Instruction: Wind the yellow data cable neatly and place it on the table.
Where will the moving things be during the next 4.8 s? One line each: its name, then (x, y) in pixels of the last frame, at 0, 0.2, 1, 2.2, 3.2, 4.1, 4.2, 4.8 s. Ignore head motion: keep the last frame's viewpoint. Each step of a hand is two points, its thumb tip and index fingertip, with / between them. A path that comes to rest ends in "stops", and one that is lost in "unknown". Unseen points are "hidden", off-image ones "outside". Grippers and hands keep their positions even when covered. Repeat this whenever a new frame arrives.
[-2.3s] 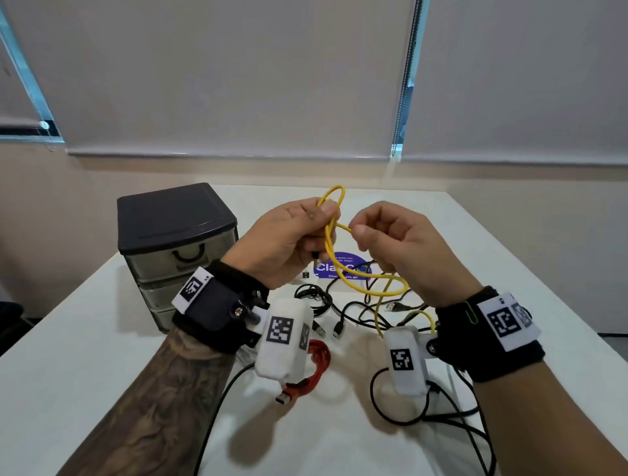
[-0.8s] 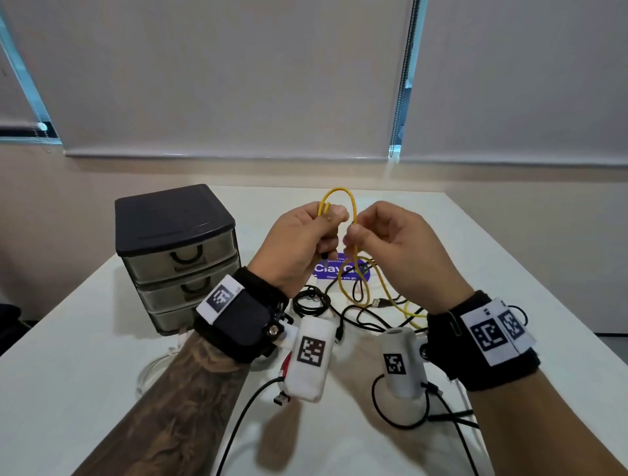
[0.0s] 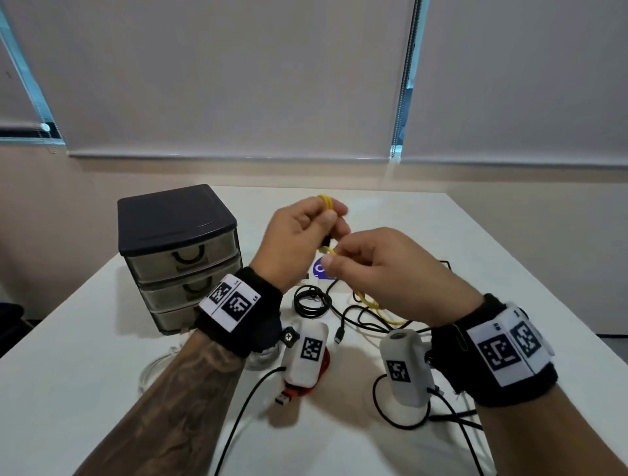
yellow data cable: (330, 240) (365, 254) (309, 227) (301, 218) (308, 206) (309, 216) (306, 209) (329, 213)
left hand: (327, 216)/(340, 219) (351, 227)/(348, 269) (294, 191)/(309, 184) (288, 186)/(309, 187) (280, 171)/(266, 204) (302, 179)/(315, 198) (279, 162)/(276, 200) (318, 177)/(296, 221)
right hand: (324, 256)/(348, 281) (369, 196)/(369, 245) (326, 263)/(333, 279) (329, 263)/(325, 273) (344, 244)/(329, 241) (337, 244)/(338, 261) (338, 249)/(327, 261) (333, 234)/(318, 224)

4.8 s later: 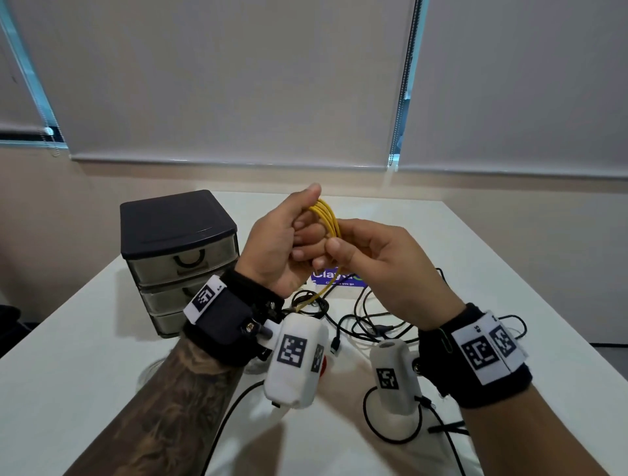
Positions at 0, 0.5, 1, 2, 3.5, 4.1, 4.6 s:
yellow data cable: (327, 220) (340, 237) (336, 228) (344, 227) (355, 260) (346, 234) (350, 233)
left hand: (317, 186)/(295, 227) (325, 199)/(332, 225) (326, 199)/(338, 208) (319, 198)/(334, 204) (351, 225)/(360, 243) (330, 214)/(347, 227) (337, 210)/(351, 218)
right hand: (330, 240)/(316, 230) (357, 233)/(346, 233) (348, 233)/(338, 238) (334, 240)/(351, 197) (416, 187)/(407, 190) (396, 216)/(397, 203) (351, 234)/(358, 204)

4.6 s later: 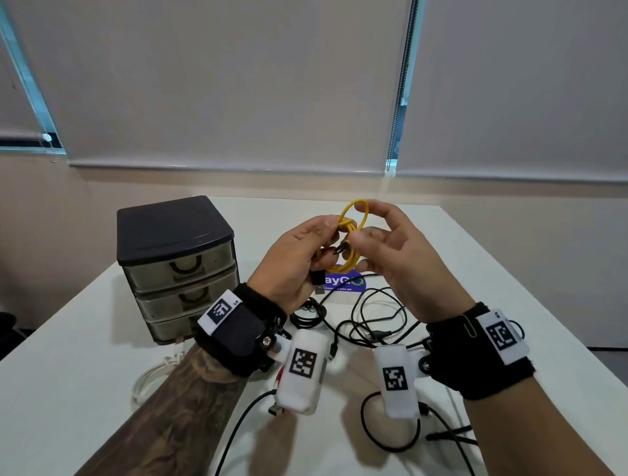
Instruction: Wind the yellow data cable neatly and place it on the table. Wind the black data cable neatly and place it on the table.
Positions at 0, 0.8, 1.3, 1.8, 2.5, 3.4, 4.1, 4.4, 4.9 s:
yellow data cable: (346, 238) (336, 244) (335, 259) (345, 243) (312, 259) (320, 274) (321, 286) (327, 287) (330, 311)
black data cable: (378, 336) (378, 336) (378, 336) (378, 336) (378, 336) (378, 336) (378, 336) (404, 356) (417, 306)
left hand: (334, 216)/(348, 224) (359, 230)/(352, 232) (363, 245)/(368, 247) (338, 219)/(342, 221) (333, 225)/(332, 220) (322, 228)/(327, 236) (312, 236)/(315, 233) (308, 256)/(311, 259) (346, 238)/(336, 247)
right hand: (348, 239)/(354, 210) (373, 209)/(361, 218) (406, 182)/(406, 191) (365, 232)/(355, 228) (350, 233)/(333, 254) (349, 247)/(359, 246) (336, 310)/(357, 300) (379, 320)/(387, 326) (402, 258)/(392, 268)

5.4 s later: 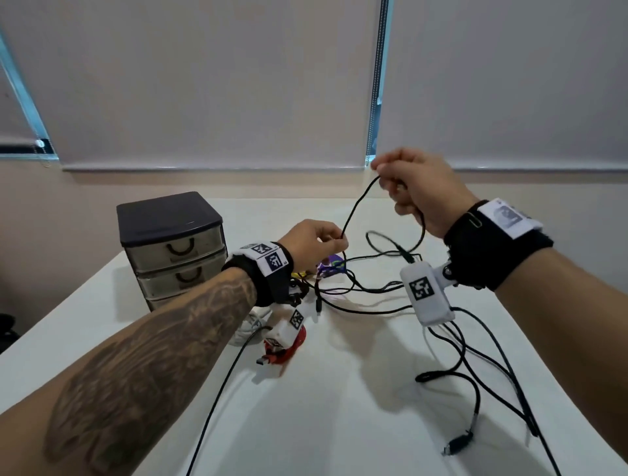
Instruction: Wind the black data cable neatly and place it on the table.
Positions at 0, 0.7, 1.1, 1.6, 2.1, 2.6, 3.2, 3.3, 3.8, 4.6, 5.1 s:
black data cable: (378, 211) (367, 187) (370, 197) (416, 146) (408, 152) (388, 159) (353, 203) (354, 198) (385, 225) (281, 221) (296, 223)
left hand: (344, 245)/(343, 248) (357, 199)/(356, 220) (358, 202)/(352, 202) (347, 279)/(336, 289) (360, 253)/(360, 258) (342, 210)/(349, 228) (336, 204)/(343, 207) (341, 203)/(347, 208) (332, 224)/(333, 248) (277, 190)/(281, 179) (294, 229)/(311, 236)
right hand: (381, 173)/(375, 169) (355, 198)/(360, 203) (351, 217)/(368, 227) (422, 92)/(415, 105) (439, 79)/(429, 94) (375, 168)/(376, 188) (333, 232)/(344, 250) (339, 214)/(345, 237) (357, 230)/(386, 257) (297, 250)/(285, 258) (309, 202)/(318, 205)

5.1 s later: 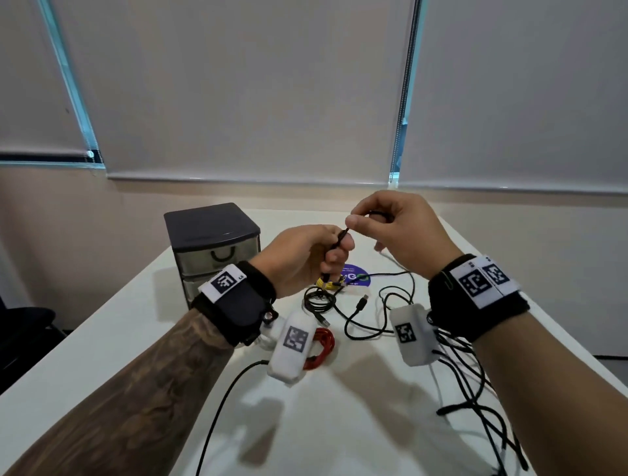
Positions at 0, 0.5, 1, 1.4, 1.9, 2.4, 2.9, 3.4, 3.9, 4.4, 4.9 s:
black data cable: (341, 238) (310, 219) (339, 237) (314, 214) (327, 230) (321, 199) (279, 211) (344, 226) (305, 219) (333, 236) (275, 220)
left hand: (333, 242)/(350, 249) (297, 194)/(305, 188) (335, 220)/(353, 238) (302, 189)/(316, 184) (326, 213)/(338, 226) (255, 187)/(239, 208) (243, 183)/(252, 174) (339, 230)/(355, 244) (303, 199)/(317, 200) (327, 214)/(335, 224) (257, 194)/(274, 192)
right hand: (348, 218)/(356, 221) (333, 251)/(317, 252) (349, 208)/(353, 221) (336, 227)/(323, 237) (340, 238)/(346, 252) (400, 203)/(414, 212) (355, 255)/(376, 276) (382, 190)/(385, 203) (322, 250)/(332, 264) (348, 210)/(337, 218) (315, 269)/(322, 289)

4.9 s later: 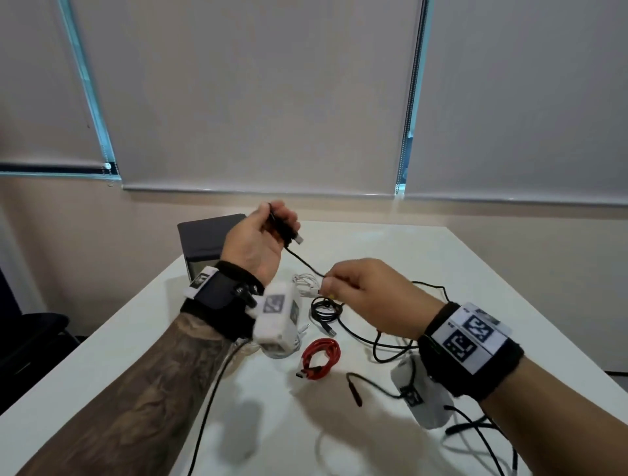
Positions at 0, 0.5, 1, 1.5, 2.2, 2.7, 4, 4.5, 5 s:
black data cable: (285, 232) (337, 247) (301, 240) (345, 268) (334, 252) (328, 252) (348, 245) (350, 263) (341, 260)
left hand: (267, 206)/(284, 205) (334, 223)/(345, 252) (295, 221)/(311, 223) (348, 241)/(337, 268) (320, 219)/(334, 241) (313, 217)/(317, 240) (327, 226)/(337, 246) (362, 259)/(357, 246) (352, 247)/(349, 254)
right hand: (322, 279)/(329, 299) (359, 231)/(355, 242) (330, 278)/(339, 293) (357, 243)/(354, 262) (347, 251)/(353, 268) (361, 276)/(348, 288) (334, 252)/(350, 229) (364, 228)/(357, 236) (363, 232)/(360, 227)

